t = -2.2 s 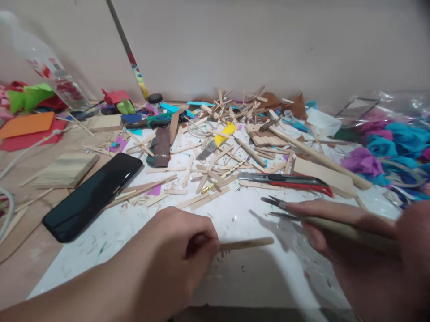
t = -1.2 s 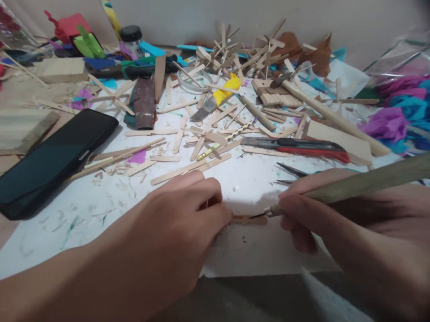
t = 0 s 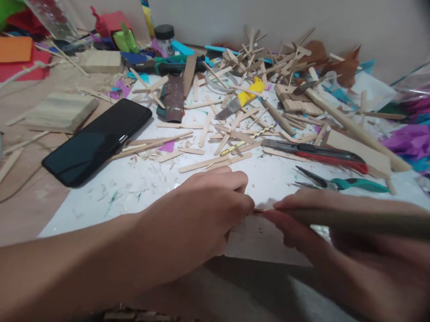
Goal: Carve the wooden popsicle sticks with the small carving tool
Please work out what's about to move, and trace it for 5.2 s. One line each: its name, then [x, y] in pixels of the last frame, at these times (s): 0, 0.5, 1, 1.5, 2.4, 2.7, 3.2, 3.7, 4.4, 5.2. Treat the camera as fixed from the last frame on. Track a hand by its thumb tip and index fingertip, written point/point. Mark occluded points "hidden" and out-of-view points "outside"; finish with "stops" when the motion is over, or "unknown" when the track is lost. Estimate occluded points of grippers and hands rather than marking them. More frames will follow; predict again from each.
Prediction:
wood-handled carving tool: [346, 219] [343, 234] [334, 203] [332, 201] [306, 181] [301, 179] [306, 183] [308, 186] outside [357, 177]
wooden popsicle stick: hidden hidden hidden hidden [314, 224] [318, 234] [321, 247] [321, 232] [304, 227] [260, 213]
right hand: [268, 206]/[278, 224] [266, 206]/[275, 229] [262, 205]/[264, 219] [267, 205]/[267, 223] [298, 167]/[295, 199] [290, 169]/[290, 200] [297, 175]/[291, 201] [302, 165]/[294, 196] outside/[386, 170] [304, 180]/[297, 195]

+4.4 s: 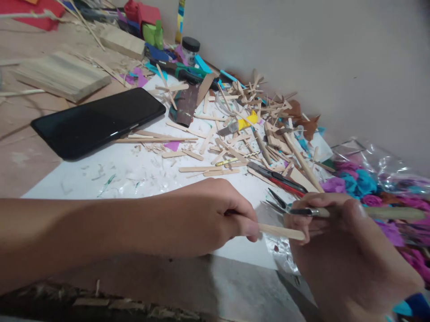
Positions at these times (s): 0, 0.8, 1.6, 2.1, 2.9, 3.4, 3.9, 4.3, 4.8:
wood-handled carving tool: [359, 213] [309, 203] [300, 210] [291, 219] [285, 228] [282, 225] [280, 221] [290, 215] [311, 206]
wooden popsicle stick: [275, 231] [240, 219] [238, 222] [237, 223] [237, 221] [234, 221] [232, 222] [230, 222] [236, 222]
left hand: [259, 231]/[245, 254] [222, 204]/[224, 220] [224, 209]/[222, 225] [221, 210]/[223, 226] [228, 213]/[227, 229] [220, 218]/[213, 228] [214, 217]/[209, 227] [212, 213]/[211, 223] [215, 211]/[213, 228]
right hand: [345, 201]/[325, 201] [279, 198]/[270, 209] [262, 209]/[263, 219] [249, 218]/[251, 223] [244, 223]/[245, 228] unknown

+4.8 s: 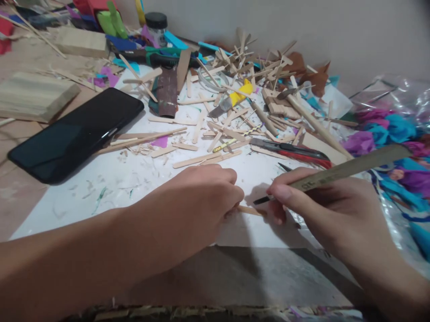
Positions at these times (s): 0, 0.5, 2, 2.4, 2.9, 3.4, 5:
wood-handled carving tool: [333, 174] [318, 185] [315, 196] [311, 185] [361, 181] [364, 203] [323, 216]
wooden popsicle stick: [246, 209] [242, 208] hidden [240, 209] [245, 217] [250, 225] hidden
left hand: [221, 202]/[222, 219] [227, 200]/[224, 217] [222, 205]/[216, 221] [222, 205]/[217, 219] [225, 215]/[231, 229] [210, 218]/[221, 236] [222, 222]/[217, 244]
right hand: [266, 183]/[272, 206] [255, 191]/[259, 209] [235, 189]/[244, 202] [249, 189]/[257, 212] [289, 177]/[287, 190] [270, 208]/[279, 221] [262, 218]/[274, 233]

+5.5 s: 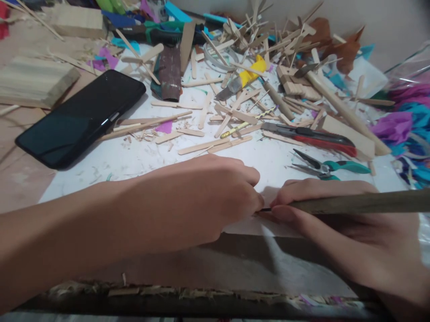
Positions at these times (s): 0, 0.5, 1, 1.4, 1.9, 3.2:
wood-handled carving tool: [346, 204] [360, 217] [356, 212] [341, 195] [324, 160] [413, 145]
wooden popsicle stick: hidden hidden hidden hidden [339, 206] [261, 209]
left hand: [220, 213]/[223, 225] [213, 208]/[216, 217] [213, 204]/[222, 217] [221, 206]/[230, 218] [282, 185]/[280, 209] [244, 195]/[236, 214]
right hand: [274, 202]/[281, 218] [268, 212]/[269, 231] [260, 216]/[257, 225] [261, 209]/[268, 219] [320, 148]/[303, 191] [358, 146]/[348, 165]

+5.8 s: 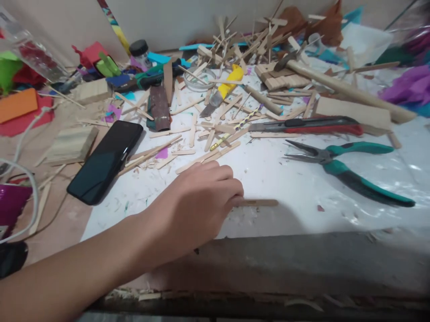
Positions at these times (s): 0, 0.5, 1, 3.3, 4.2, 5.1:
wood-handled carving tool: hidden hidden [425, 128] hidden [390, 155] [383, 155]
crossed wooden stick assembly: [218, 131] [218, 131] [218, 131] [219, 132] [234, 151] [231, 134]
left hand: [236, 194]/[235, 207] [239, 199]/[235, 211] [235, 204]/[236, 213] [203, 126]/[212, 126] [231, 118]/[224, 136] [233, 165]/[234, 173]

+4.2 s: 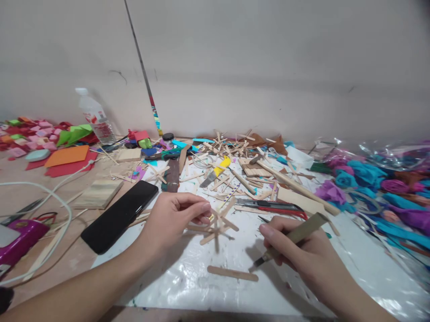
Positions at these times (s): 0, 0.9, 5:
wood-handled carving tool: [290, 240] [289, 239] [243, 228]
crossed wooden stick assembly: [218, 221] [216, 209] [216, 209]
left hand: [216, 203]/[212, 210] [216, 232]/[217, 239] [217, 262]/[216, 284]
right hand: [255, 222]/[271, 254] [250, 231]/[261, 256] [221, 254]/[232, 264]

